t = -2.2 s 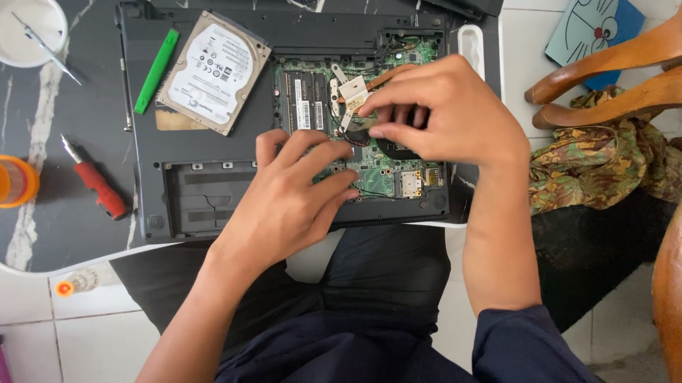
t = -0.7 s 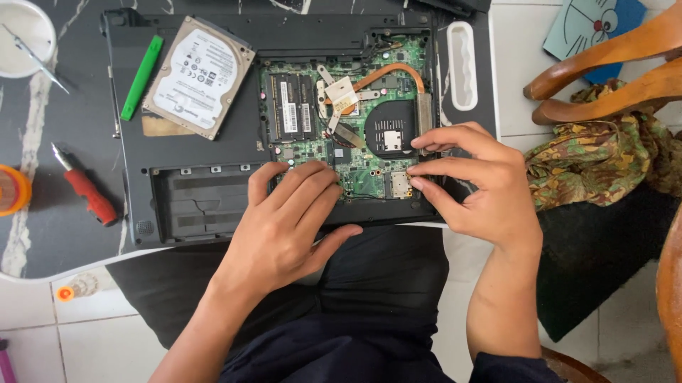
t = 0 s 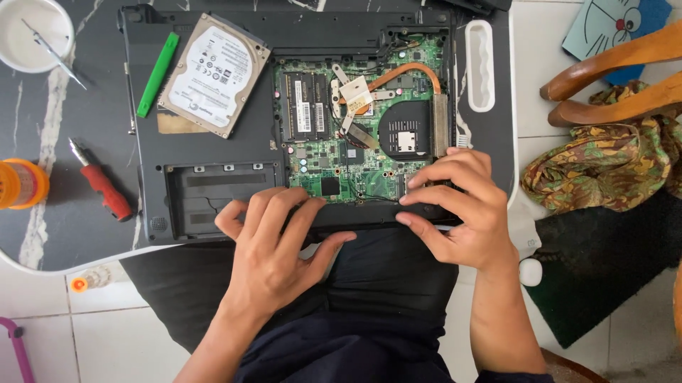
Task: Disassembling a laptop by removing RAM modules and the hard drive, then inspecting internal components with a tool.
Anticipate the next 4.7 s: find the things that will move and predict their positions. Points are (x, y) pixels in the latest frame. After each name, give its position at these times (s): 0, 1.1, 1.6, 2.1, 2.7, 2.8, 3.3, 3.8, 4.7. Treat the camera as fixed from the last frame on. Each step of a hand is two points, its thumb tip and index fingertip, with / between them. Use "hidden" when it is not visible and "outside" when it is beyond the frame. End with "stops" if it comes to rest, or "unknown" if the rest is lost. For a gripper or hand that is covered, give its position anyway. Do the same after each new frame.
left hand: (349, 232)/(324, 203) (328, 217)/(293, 172) (294, 183)/(279, 141) (291, 173)/(281, 142) (297, 173)/(299, 150) (297, 173)/(301, 153) (301, 172)/(300, 152) (328, 147)/(315, 72) (328, 138)/(312, 78)
right hand: (398, 217)/(407, 205) (405, 209)/(411, 202) (409, 198)/(414, 194) (389, 165)/(391, 160) (399, 166)/(404, 157) (401, 165)/(406, 156) (392, 148)/(393, 134) (364, 97)/(364, 80) (381, 96)/(379, 94)

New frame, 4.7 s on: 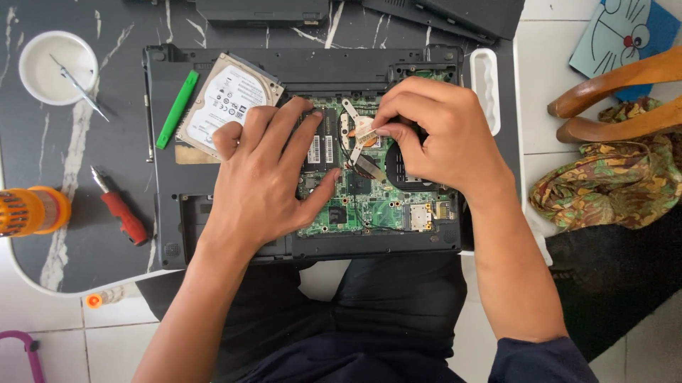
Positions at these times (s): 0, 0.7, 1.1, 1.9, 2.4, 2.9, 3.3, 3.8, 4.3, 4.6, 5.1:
left hand: (333, 170)/(316, 114) (332, 171)/(318, 119) (335, 195)/(350, 173) (345, 188)/(335, 192) (363, 180)/(368, 151) (361, 182)/(380, 164) (348, 168)/(366, 151) (352, 167)/(354, 154) (346, 176)/(357, 157) (50, 109)/(52, 96) (71, 122)/(96, 108)
right hand: (385, 129)/(382, 128) (382, 133)/(379, 131) (385, 138)/(380, 132) (430, 133)/(428, 123) (462, 154)/(438, 154) (433, 185)/(437, 165) (441, 182)/(441, 166) (449, 173)/(441, 157) (474, 135)/(470, 127) (471, 131)/(466, 124) (473, 137)/(470, 133)

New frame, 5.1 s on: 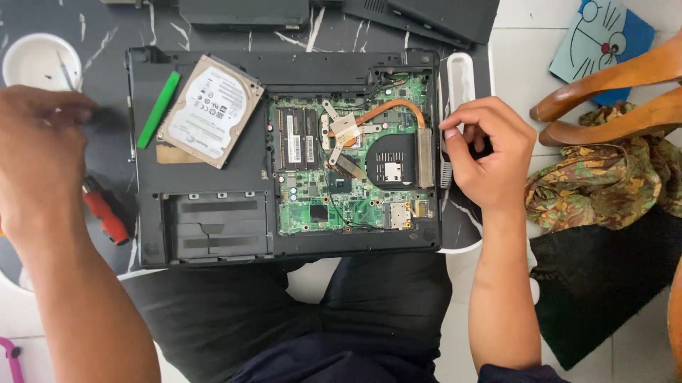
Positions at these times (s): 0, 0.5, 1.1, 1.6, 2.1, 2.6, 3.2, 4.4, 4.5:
thin metal spudger: (72, 87) (222, 105) (433, 129) (420, 146) (415, 150) (410, 138) (451, 139) (413, 148) (412, 145)
left hand: (61, 126)/(85, 112) (315, 151)/(322, 137) (350, 201)/(353, 176) (353, 203)/(353, 175) (355, 201)/(346, 181) (352, 203)/(346, 181) (341, 184)/(340, 179) (328, 179)/(344, 167) (328, 183)/(352, 166)
right hand: (449, 135)/(445, 130) (419, 144)/(393, 121) (402, 140)/(428, 134) (387, 163)/(419, 147) (382, 166)/(412, 155) (391, 155)/(487, 64) (413, 146)/(396, 153) (373, 161)/(394, 161) (375, 160)/(393, 154)

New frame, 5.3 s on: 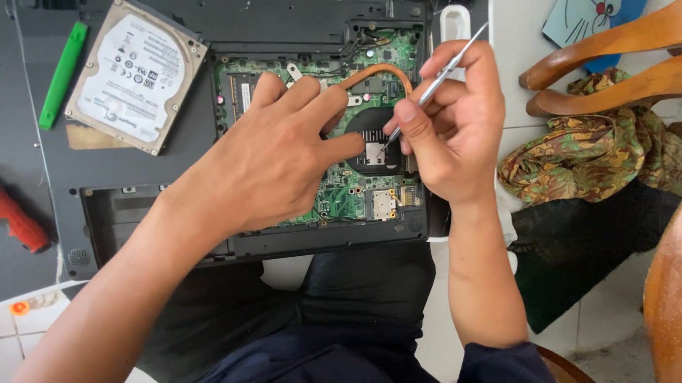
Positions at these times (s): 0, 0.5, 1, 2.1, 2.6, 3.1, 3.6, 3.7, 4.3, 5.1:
thin metal spudger: (433, 89) (427, 90) (410, 118) (407, 123) (393, 120) (366, 93) (360, 105) (361, 106) (360, 115) (386, 107)
left hand: (314, 154)/(334, 151) (316, 150)/(338, 145) (269, 168)/(299, 150) (324, 232)/(300, 164) (306, 240)/(292, 190) (302, 225)/(283, 182) (303, 223)/(284, 183) (304, 223)/(286, 182) (300, 220)/(286, 182) (260, 206)/(257, 201)
right hand: (397, 105)/(435, 68) (393, 107)/(426, 70) (377, 129)/(408, 115) (375, 130)/(413, 118) (355, 133)/(385, 118) (326, 123)/(369, 86) (320, 139)/(357, 99) (319, 138)/(357, 99) (312, 150)/(353, 113) (348, 123)/(384, 96)

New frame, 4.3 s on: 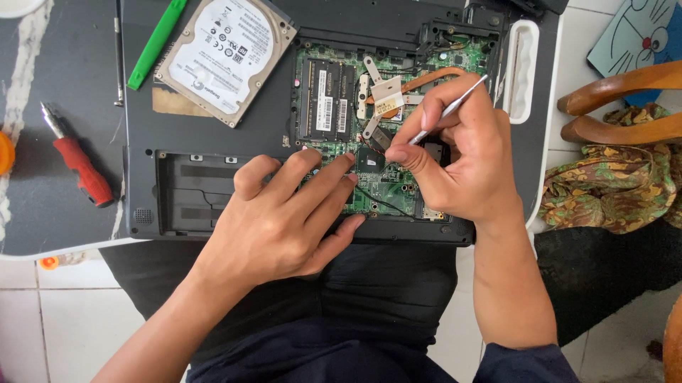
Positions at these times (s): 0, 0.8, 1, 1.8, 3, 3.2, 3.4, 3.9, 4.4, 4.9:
thin metal spudger: (436, 120) (467, 116) (464, 112) (471, 98) (459, 109) (458, 108) (460, 107) (458, 103) (453, 107) (386, 70)
left hand: (356, 211)/(347, 173) (323, 192)/(322, 188) (311, 202)/(301, 196) (302, 204)/(295, 183) (317, 218)/(301, 211) (316, 218)/(301, 211) (315, 216)/(302, 204) (329, 129)/(318, 53) (321, 138)/(328, 57) (313, 141)/(318, 53)
right hand: (379, 147)/(431, 118) (428, 126)/(466, 106) (423, 118)/(456, 108) (449, 89)/(532, 27) (434, 99)/(499, 54) (434, 98)/(499, 53) (436, 96)/(500, 45) (441, 92)/(493, 13) (432, 104)/(479, 24) (360, 91)/(400, 47)

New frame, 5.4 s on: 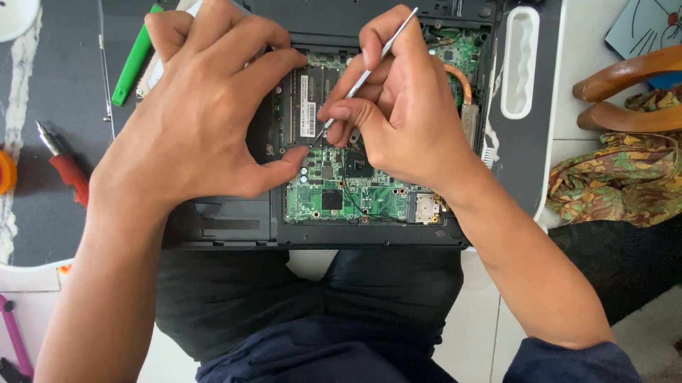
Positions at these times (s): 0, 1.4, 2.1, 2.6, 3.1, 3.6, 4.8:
thin metal spudger: (363, 78) (389, 28) (411, 19) (431, 23) (423, 34) (418, 32) (478, 38)
black RAM module with white label: (307, 106) (307, 106) (304, 102) (314, 114) (177, 120) (147, 95) (147, 95)
black RAM module with white label: (325, 89) (325, 89) (325, 89) (325, 89) (325, 89) (325, 89) (187, 124)
left hand: (297, 152)/(302, 64) (313, 152)/(304, 60) (313, 156)/(312, 50) (323, 167)/(320, 75) (196, 155)/(155, 71) (318, 163)/(302, 54) (180, 164)/(153, 83)
right hand: (340, 106)/(374, 64) (356, 41)/(407, 22) (387, 18)/outside (402, 31)/outside (368, 53)/(401, 42) (356, 48)/(401, 41) (443, 33)/(483, 14)

